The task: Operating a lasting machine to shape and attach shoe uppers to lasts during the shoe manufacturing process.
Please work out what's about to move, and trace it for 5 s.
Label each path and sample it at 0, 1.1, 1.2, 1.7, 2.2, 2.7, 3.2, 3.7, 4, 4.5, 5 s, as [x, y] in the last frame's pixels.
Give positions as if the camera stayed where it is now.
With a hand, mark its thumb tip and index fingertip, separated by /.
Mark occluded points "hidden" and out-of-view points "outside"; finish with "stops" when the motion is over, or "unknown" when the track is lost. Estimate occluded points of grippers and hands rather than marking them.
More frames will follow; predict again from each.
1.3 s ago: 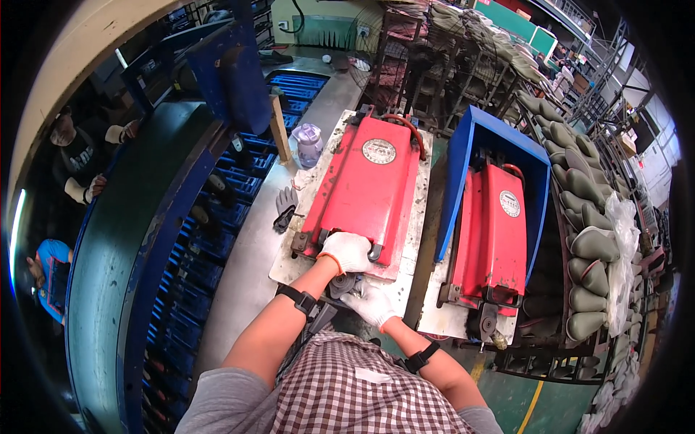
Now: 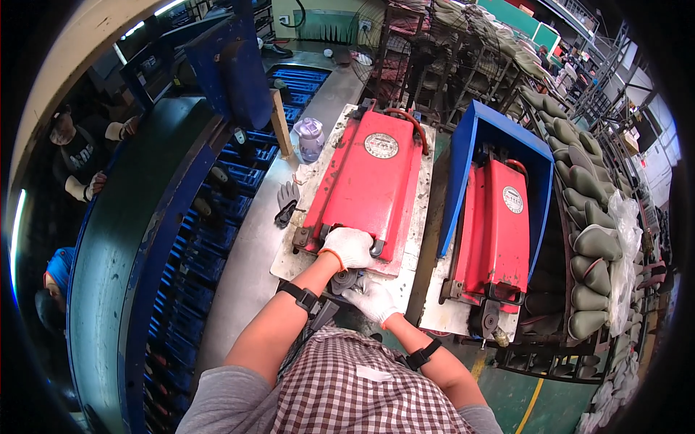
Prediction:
red press lid with round label: [368, 182] [370, 184] [362, 184] [370, 182] [372, 181] [419, 167] [432, 118] hidden hidden hidden hidden
black shoe on a last: hidden hidden hidden hidden hidden hidden [352, 202] [224, 256] [199, 240] hidden hidden
left hand: [371, 263]/[360, 252] [370, 263]/[357, 253] [370, 264]/[356, 253] [373, 265]/[359, 252] [379, 255]/[369, 246] [388, 166]/[396, 130] [288, 236]/[297, 224] [221, 250]/[223, 248] [190, 230]/[182, 230] [166, 283]/[168, 295] [179, 294]/[185, 291]
right hand: [347, 294]/[352, 288] [343, 292]/[346, 286] [341, 291]/[346, 287] [331, 298]/[333, 321] [317, 301]/[323, 320] [349, 216]/[370, 202] [365, 215]/[369, 202] [336, 275]/[337, 255] [341, 274]/[340, 263] [353, 277]/[350, 264] [365, 274]/[364, 262]

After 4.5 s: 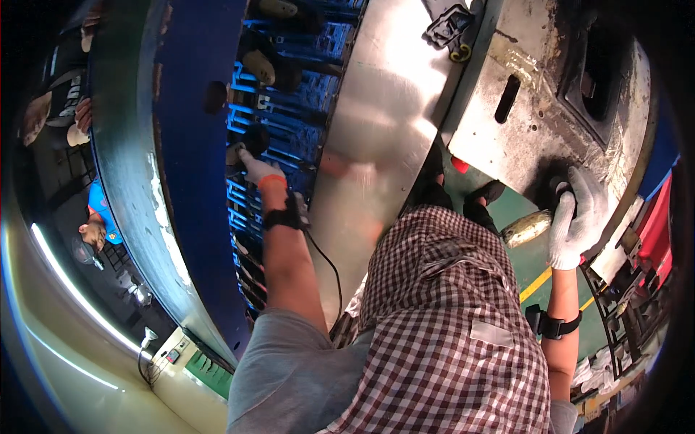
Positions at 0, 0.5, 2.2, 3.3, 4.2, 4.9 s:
red press lid with round label: hidden hidden hidden [594, 43] [582, 21] [582, 21]
black shoe on a last: [250, 146] [266, 158] [604, 60] hidden hidden hidden
brass-colored lever handle: [527, 228] [527, 228] [527, 228] [555, 225] [554, 201] hidden
brass-colored lever handle: [620, 305] [620, 305] [620, 305] [620, 305] [601, 282] [623, 357]
left hand: [236, 152]/[243, 161] [259, 162]/[267, 152] unknown
right hand: [568, 191]/[572, 170] [579, 188]/[581, 164] [597, 75]/[605, 66] [565, 200]/[538, 195] [591, 265]/[603, 258] [649, 195]/[667, 195]

